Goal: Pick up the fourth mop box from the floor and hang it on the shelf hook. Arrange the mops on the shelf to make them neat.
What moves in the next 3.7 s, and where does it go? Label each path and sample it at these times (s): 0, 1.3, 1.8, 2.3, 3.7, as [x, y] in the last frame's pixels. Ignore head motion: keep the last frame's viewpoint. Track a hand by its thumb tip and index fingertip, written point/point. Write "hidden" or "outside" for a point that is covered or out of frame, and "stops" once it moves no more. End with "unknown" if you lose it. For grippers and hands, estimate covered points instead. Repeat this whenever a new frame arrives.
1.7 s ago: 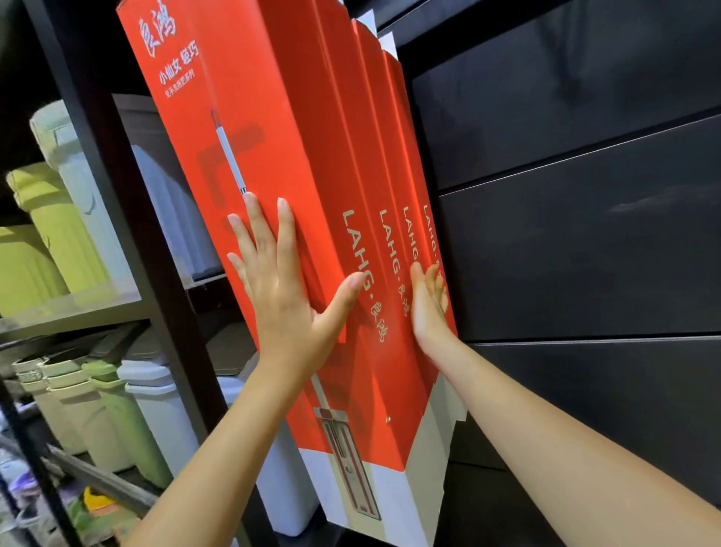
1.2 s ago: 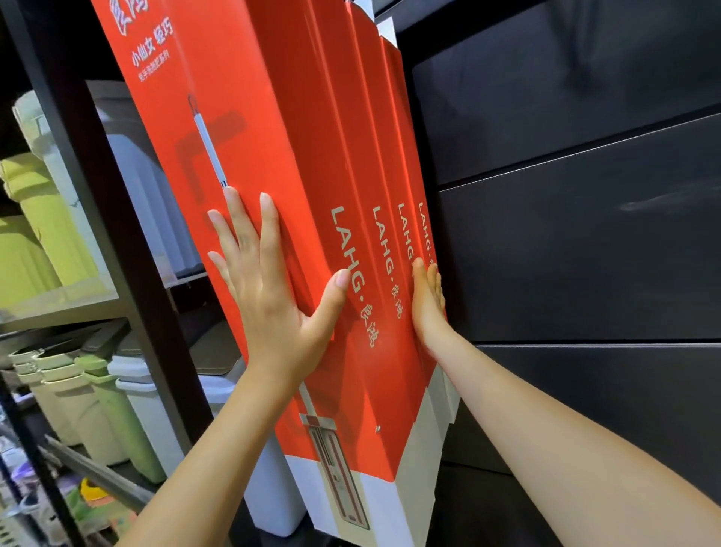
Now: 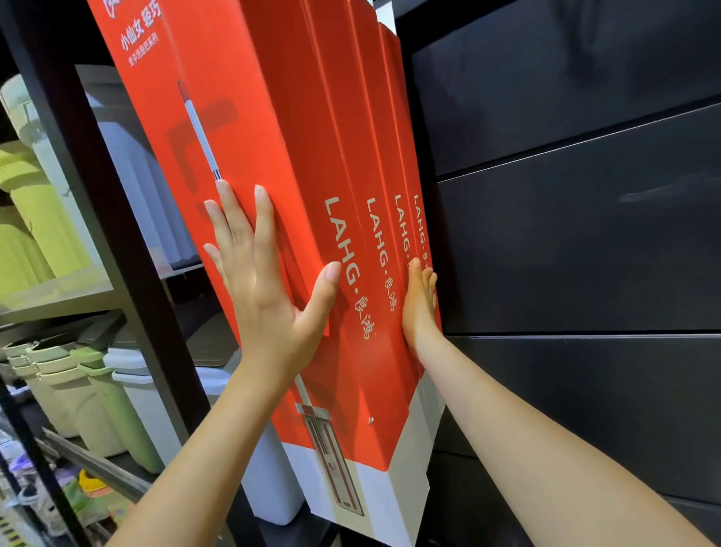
red and white mop boxes: [304, 239] [294, 238] [298, 258] [298, 258] hidden
left hand: [329, 246]/[256, 188] [353, 356]/[290, 281] [643, 537]/[586, 412] outside outside
right hand: [416, 257]/[433, 264] [426, 351]/[454, 339] outside unknown

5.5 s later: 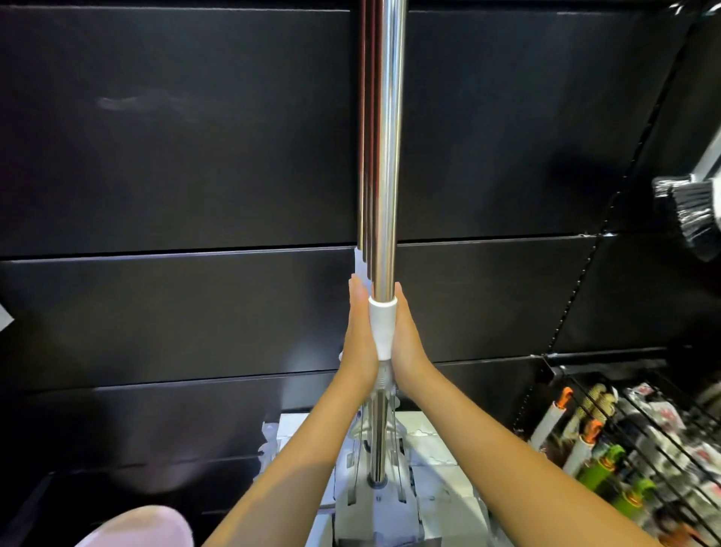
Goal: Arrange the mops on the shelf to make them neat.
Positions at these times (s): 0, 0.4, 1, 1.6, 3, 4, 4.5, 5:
bunch of white mops with steel handles: hidden hidden [380, 332] [383, 378] [385, 392] stops

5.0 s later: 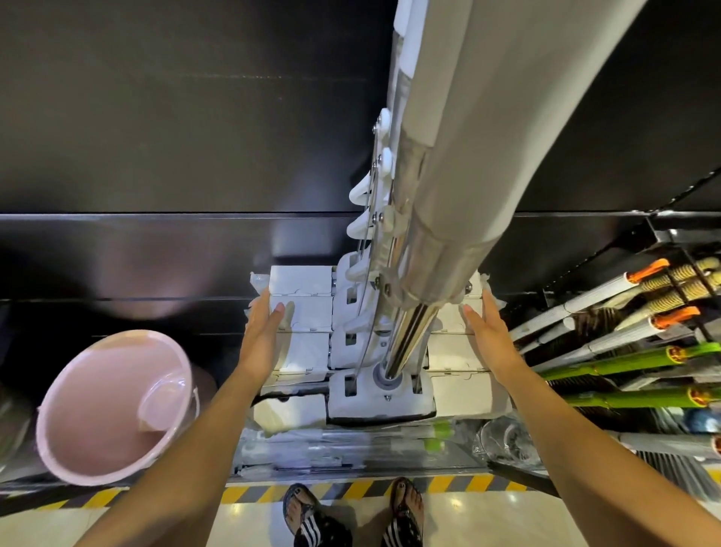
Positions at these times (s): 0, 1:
bunch of white mops with steel handles: [406, 254] [398, 231]
left hand: [282, 299]/[274, 282] [255, 359]/[245, 348]
right hand: [466, 305]/[481, 284] [493, 360]/[502, 350]

